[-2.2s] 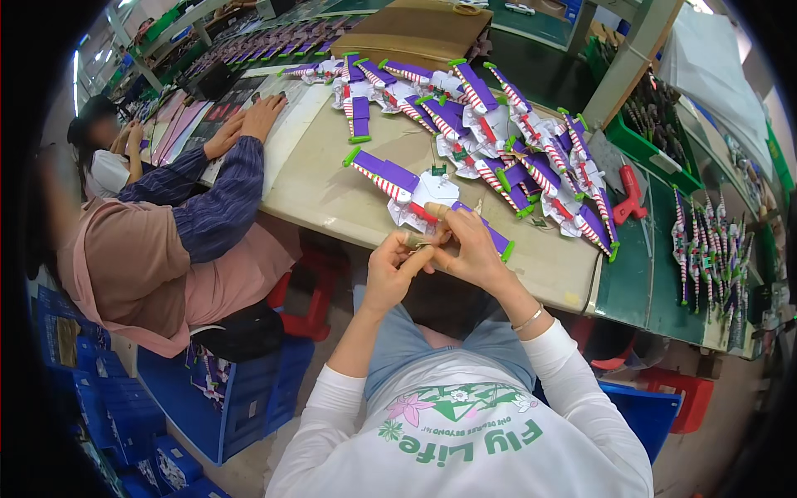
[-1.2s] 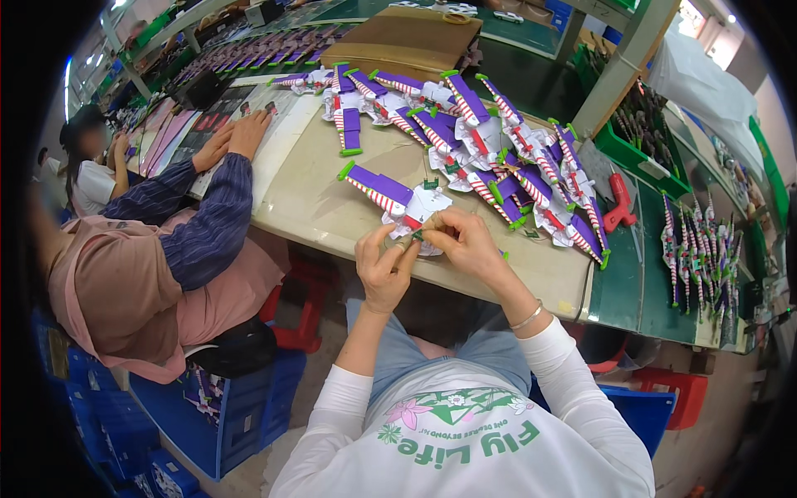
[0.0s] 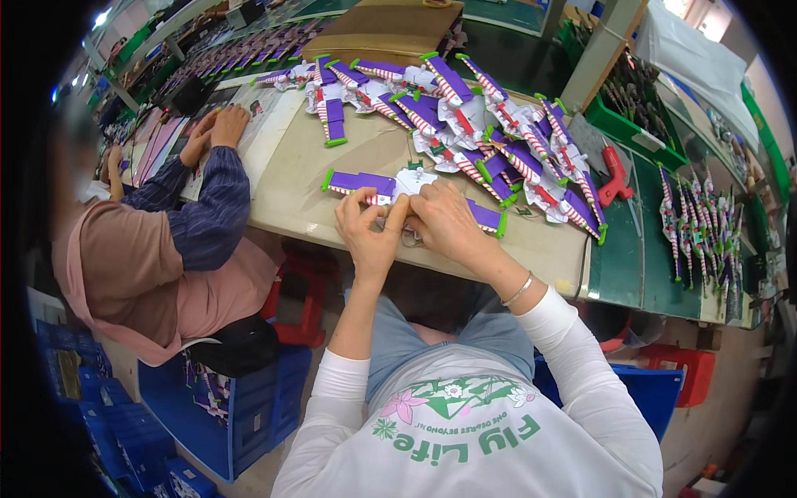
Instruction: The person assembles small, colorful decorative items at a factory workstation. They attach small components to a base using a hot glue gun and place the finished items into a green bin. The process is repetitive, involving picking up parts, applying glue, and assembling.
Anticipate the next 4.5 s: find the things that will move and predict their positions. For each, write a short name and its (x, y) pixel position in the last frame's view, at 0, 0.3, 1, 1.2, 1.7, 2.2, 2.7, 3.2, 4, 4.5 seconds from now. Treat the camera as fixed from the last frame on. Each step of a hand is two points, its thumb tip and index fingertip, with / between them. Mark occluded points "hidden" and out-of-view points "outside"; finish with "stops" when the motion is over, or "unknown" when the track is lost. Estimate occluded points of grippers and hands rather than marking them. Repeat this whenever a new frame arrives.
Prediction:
purple and white toy wing: (411, 197) (422, 194) (426, 194) (424, 196) (420, 192) (413, 209) (346, 200) (223, 132) stops
purple and white toy wing: (442, 149) (442, 149) (442, 149) (442, 149) (442, 149) (442, 149) (442, 149) (438, 152) (425, 200) (422, 197)
left hand: (400, 203)/(388, 214) (400, 206)/(385, 222) (402, 207)/(385, 214) (400, 211)/(387, 215) (398, 205)/(385, 212) (380, 179)/(364, 174) (319, 238)/(303, 214) (287, 161)/(259, 158) (400, 189)/(403, 172) (435, 233)/(425, 235)
right hand: (416, 221)/(417, 213) (414, 224)/(411, 214) (416, 221)/(416, 217) (417, 226)/(414, 220) (414, 217)/(410, 212) (430, 210)/(427, 196) (478, 199)/(492, 166) (482, 210)/(473, 184) (489, 222)/(479, 192) (487, 228)/(477, 194)

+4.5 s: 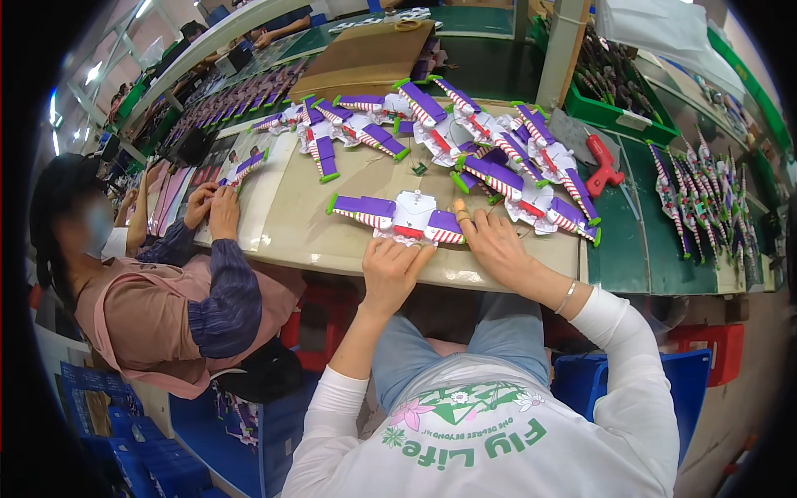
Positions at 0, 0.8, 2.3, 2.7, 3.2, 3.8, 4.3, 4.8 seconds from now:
purple and white toy wing: (411, 218) (415, 225) (413, 224) (413, 223) (412, 222) (413, 220) (416, 218) (417, 234)
left hand: (427, 250)/(418, 252) (421, 271)/(391, 243) (422, 256)/(405, 248) (418, 249)/(407, 260) (414, 249)/(408, 260) (407, 228)/(391, 243) (391, 229)/(377, 241) (391, 262)/(377, 238)
right hand: (478, 237)/(463, 207) (428, 255)/(421, 220) (425, 244)/(425, 245) (422, 237)/(429, 235) (418, 239)/(423, 236) (421, 242)/(424, 237) (419, 240)/(414, 231) (579, 231)/(572, 199)

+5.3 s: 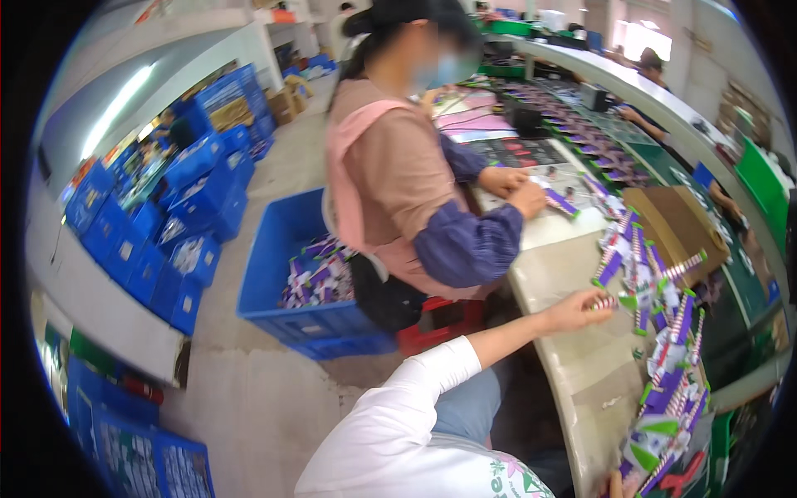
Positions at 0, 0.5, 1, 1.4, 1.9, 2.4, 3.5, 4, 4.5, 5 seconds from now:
purple and white toy wing: (648, 290) (673, 237) (676, 236) (676, 236) (676, 236) (676, 236) (676, 236) (676, 236) hidden hidden
purple and white toy wing: (654, 442) (603, 384) (608, 383) (607, 388) (614, 380) (610, 388) stops
left hand: (609, 316)/(610, 310) (652, 249)/(653, 228) (633, 294)/(627, 287) (612, 361)/(624, 345) (592, 420)/(593, 403) (605, 402)/(601, 396) (575, 406)/(576, 396) (583, 399)/(580, 395) (588, 393)/(578, 393) (585, 391)/(577, 392)
right hand: (603, 482)/(620, 466) (600, 433)/(623, 408) (604, 433)/(625, 410) (613, 430)/(629, 407) (615, 426)/(636, 402) (614, 424)/(637, 395) (586, 407)/(595, 395) (595, 403)/(596, 406) (599, 393)/(602, 398) (598, 392)/(600, 396)

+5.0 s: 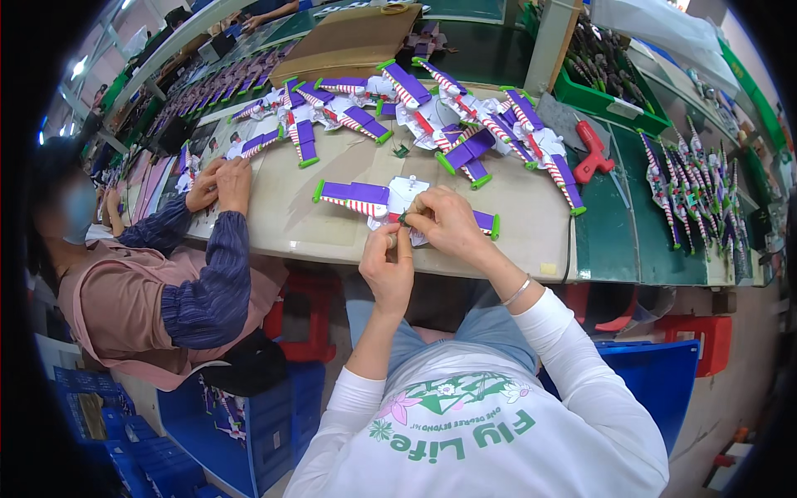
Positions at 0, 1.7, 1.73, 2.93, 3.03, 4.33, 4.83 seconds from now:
purple and white toy wing: (403, 207) (335, 182) (326, 162) (344, 46) stops
purple and white toy wing: (472, 110) (472, 110) (472, 110) (413, 199) stops
left hand: (403, 231)/(398, 240) (327, 217)/(317, 209) (325, 197)/(315, 191) (434, 238)/(424, 225) (427, 228)/(419, 228) (417, 252)/(409, 245) (420, 241)/(406, 230)
right hand: (411, 218)/(419, 216) (503, 141)/(520, 121) (500, 147)/(519, 125) (475, 222)/(469, 204) (474, 221)/(467, 202) (420, 245)/(416, 217) (422, 236)/(420, 229)

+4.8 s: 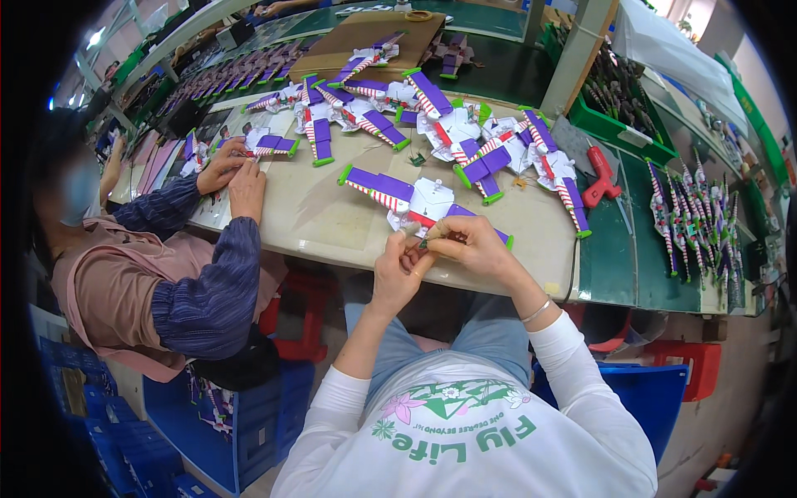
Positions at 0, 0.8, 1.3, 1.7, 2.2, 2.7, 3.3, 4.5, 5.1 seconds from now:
purple and white toy wing: (425, 209) (423, 208) (422, 208) (421, 206) (374, 96) (380, 51) (393, 45) stops
purple and white toy wing: (554, 168) (554, 168) (554, 168) (554, 168) (554, 174) (550, 178) (431, 215) (424, 217) (423, 219)
left hand: (430, 251)/(417, 239) (424, 234)/(415, 247) (424, 249)/(418, 249) (388, 214)/(367, 186) (350, 136)/(336, 126) (380, 67)/(360, 58) (354, 189)/(355, 187) (444, 261)/(436, 251) (432, 287)/(406, 256)
right hand: (433, 246)/(430, 240) (430, 224)/(434, 223) (430, 231)/(430, 227) (428, 231)/(425, 222) (559, 219)/(574, 196) (567, 230)/(578, 203) (497, 249)/(490, 209) (485, 242)/(477, 212) (442, 279)/(427, 237)

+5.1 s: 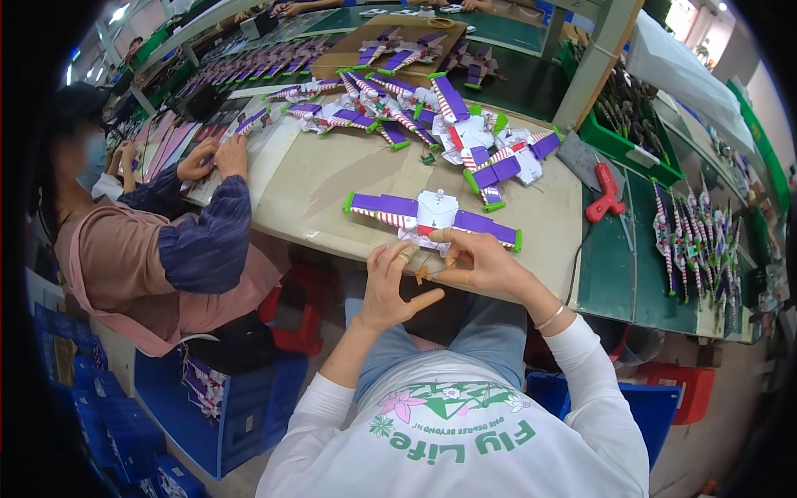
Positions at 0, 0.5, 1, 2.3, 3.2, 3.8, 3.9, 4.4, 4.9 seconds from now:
purple and white toy wing: (432, 219) (431, 219) (430, 219) (432, 215) (435, 215) (432, 226) (424, 216) (387, 46) (411, 39)
left hand: (435, 286)/(413, 253) (441, 268)/(435, 262) (440, 261)/(428, 253) (427, 250)/(419, 259) (416, 229)/(400, 234) (388, 252)/(380, 217) (380, 240)/(369, 213) (397, 65)/(375, 54) (407, 181)/(405, 169)
right hand: (446, 278)/(435, 236) (444, 268)/(444, 232) (441, 256)/(439, 245) (438, 235)/(442, 230) (430, 247)/(426, 238) (520, 146)/(531, 136) (516, 156)/(527, 155) (473, 166)/(526, 175) (504, 225)/(546, 183)

